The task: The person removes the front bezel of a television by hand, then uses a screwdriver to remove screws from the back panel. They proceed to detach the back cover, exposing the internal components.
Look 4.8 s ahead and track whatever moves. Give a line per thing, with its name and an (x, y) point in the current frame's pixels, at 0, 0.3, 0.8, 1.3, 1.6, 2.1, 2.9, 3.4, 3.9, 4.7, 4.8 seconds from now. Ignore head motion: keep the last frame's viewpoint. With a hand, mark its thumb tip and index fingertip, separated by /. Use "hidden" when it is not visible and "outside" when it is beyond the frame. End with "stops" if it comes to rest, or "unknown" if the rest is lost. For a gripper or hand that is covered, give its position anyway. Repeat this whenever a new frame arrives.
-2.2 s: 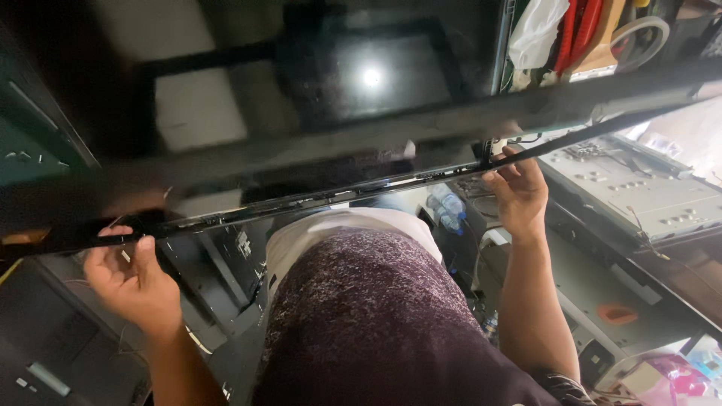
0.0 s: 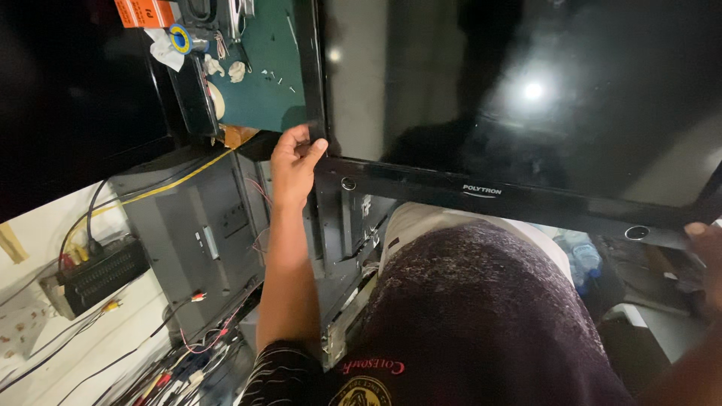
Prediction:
black television front bezel: (519, 73) (524, 73) (518, 65) (536, 67) (495, 56) (498, 55) (514, 56) (558, 51) (546, 65) (541, 59) (536, 60)
left hand: (322, 146)/(312, 134) (315, 140)/(303, 127) (316, 138)/(307, 128) (321, 116)/(322, 111) (298, 105)/(295, 106) (297, 47)/(301, 48) outside outside outside outside outside
right hand: (673, 244)/(676, 243) (696, 226)/outside (696, 220)/(712, 207) (718, 230)/outside outside outside outside outside outside outside outside

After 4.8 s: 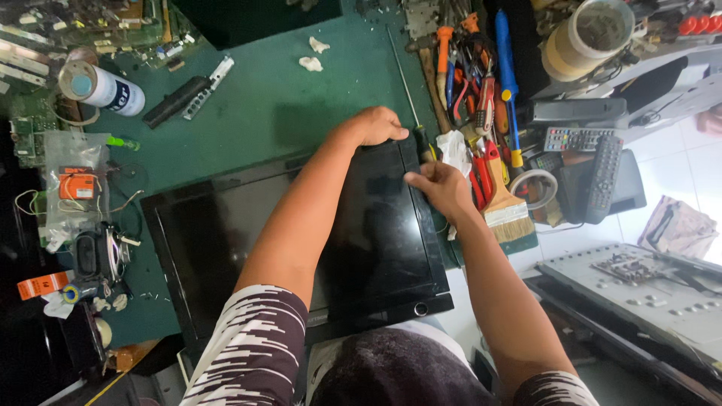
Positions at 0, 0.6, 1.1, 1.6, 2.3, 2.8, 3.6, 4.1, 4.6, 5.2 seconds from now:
black television front bezel: (298, 244) (293, 243) (293, 236) (306, 229) (308, 232) (299, 237) (290, 246) (296, 244) (277, 248) (272, 253)
left hand: (412, 139)/(405, 139) (422, 140)/(409, 142) (420, 154)/(400, 146) (433, 160)/(424, 118) (429, 147)/(410, 140) (422, 158)/(417, 135) (359, 166)/(356, 152) (129, 193)/(125, 186) (160, 223)/(169, 223) (151, 202)/(166, 206)
right hand: (405, 185)/(420, 182) (405, 191)/(417, 182) (424, 208)/(426, 212) (436, 263)/(438, 261) (432, 249)/(437, 253) (416, 219)/(433, 217) (404, 194)/(423, 184) (275, 182)/(277, 169) (216, 195)/(228, 177) (179, 207)/(195, 191)

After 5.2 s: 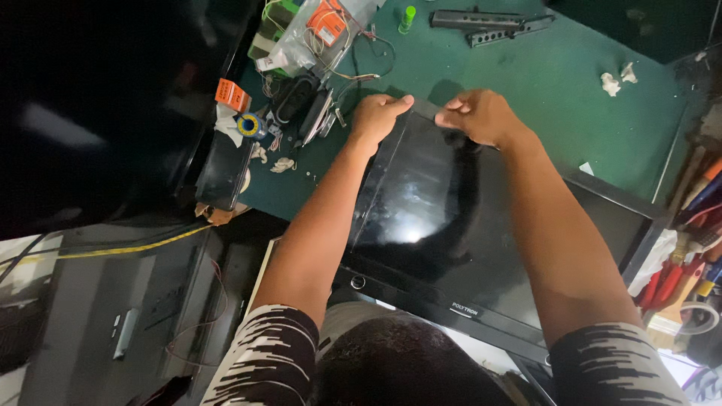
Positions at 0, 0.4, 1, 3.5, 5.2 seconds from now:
left hand: (416, 99)/(407, 109) (418, 93)/(413, 103) (428, 95)/(416, 107) (421, 135)/(414, 119) (336, 334)/(329, 330)
right hand: (435, 123)/(445, 116) (439, 132)/(453, 115) (429, 127)/(442, 112) (522, 172)/(539, 152) unknown

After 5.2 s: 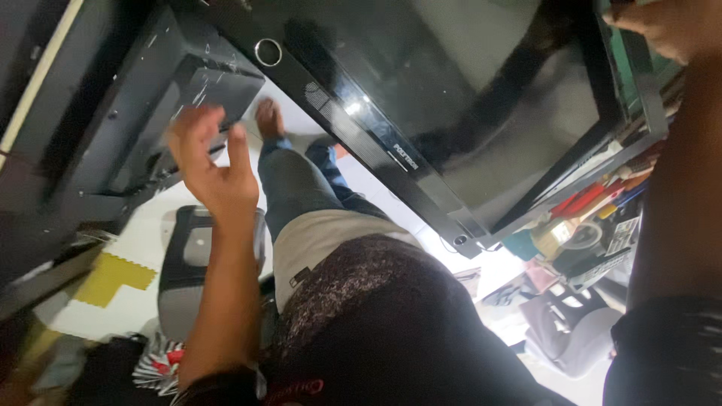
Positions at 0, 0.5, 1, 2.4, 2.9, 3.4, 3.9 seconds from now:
black television front bezel: hidden hidden hidden (540, 64) (573, 59) (598, 78) (626, 93)
left hand: (237, 131)/(226, 119) (295, 232)/(281, 217) (272, 276)/(252, 264) outside outside outside outside

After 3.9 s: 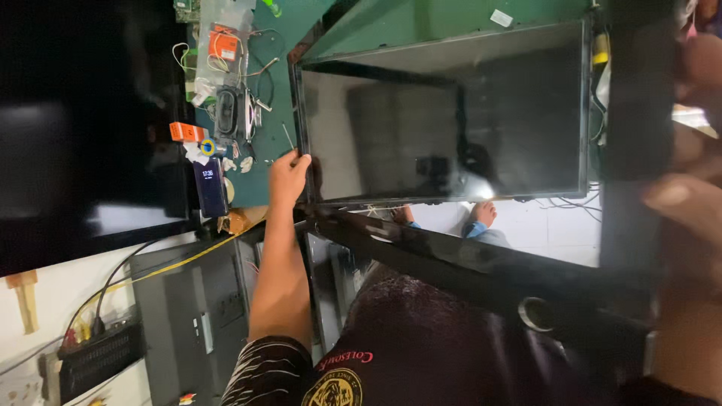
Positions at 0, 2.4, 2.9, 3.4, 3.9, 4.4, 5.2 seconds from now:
black television front bezel: (446, 141) (464, 133) (454, 126) (452, 127) (454, 131) (451, 131) (458, 120)
left hand: (307, 161)/(309, 169) (319, 163)/(304, 157) (319, 161)/(301, 156) (315, 156)/(311, 162) (317, 200)/(316, 199) (316, 206)/(308, 199) (314, 202)/(304, 199)
right hand: (644, 188)/(695, 56) (702, 177)/(701, 201) (613, 154)/(622, 126) (586, 159)/(607, 135) (587, 162)/(597, 138) (591, 159)/(604, 138) (640, 164)/(634, 165)

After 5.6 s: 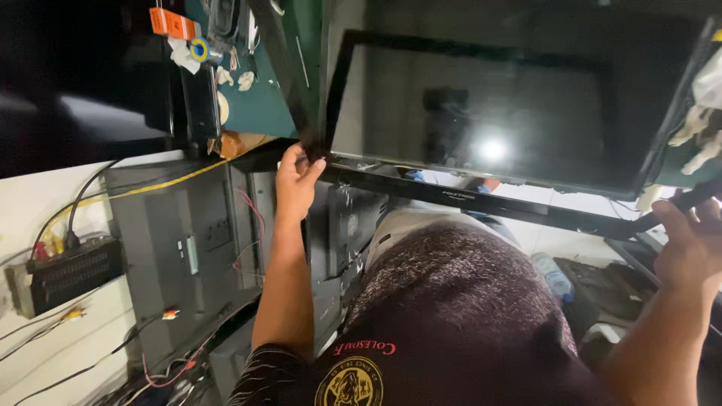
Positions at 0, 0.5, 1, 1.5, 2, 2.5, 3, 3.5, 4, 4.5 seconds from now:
black television front bezel: (485, 96) (475, 167) (464, 191) (464, 195) (478, 178) (480, 156) (485, 143) (494, 111) (493, 100) (490, 99)
left hand: (320, 167)/(308, 151) (321, 177)/(310, 169) (319, 173)/(314, 161) (318, 171)/(316, 159) (326, 171)/(315, 157) (322, 170)/(306, 160) (319, 170)/(302, 151) stops
right hand: (661, 208)/(677, 205) (650, 220)/(655, 222) (663, 226)/(657, 210) (659, 221)/(659, 209) (631, 218)/(703, 201) (655, 208)/(710, 195) (663, 202)/outside (660, 193)/(721, 193) (661, 190)/outside (669, 189)/outside

